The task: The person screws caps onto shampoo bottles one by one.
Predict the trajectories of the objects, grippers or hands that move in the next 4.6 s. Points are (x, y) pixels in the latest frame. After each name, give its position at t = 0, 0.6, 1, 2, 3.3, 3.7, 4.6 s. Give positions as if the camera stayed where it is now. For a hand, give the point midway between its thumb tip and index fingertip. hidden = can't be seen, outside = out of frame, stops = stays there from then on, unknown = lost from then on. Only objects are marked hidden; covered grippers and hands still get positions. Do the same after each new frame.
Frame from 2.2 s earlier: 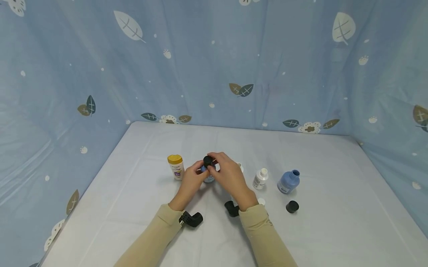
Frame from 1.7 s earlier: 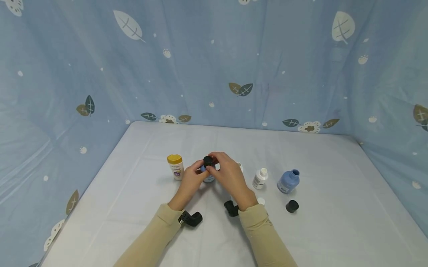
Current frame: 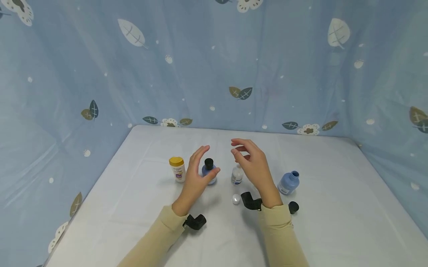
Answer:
small white bottle cap: (236, 200) (236, 200) (236, 200) (235, 198) (242, 180) (239, 163) (237, 165)
left hand: (212, 159) (223, 159) (233, 156) (239, 164) (241, 169) stops
right hand: (231, 146) (234, 160) (240, 178) (234, 199) (236, 183) (235, 162) (235, 162)

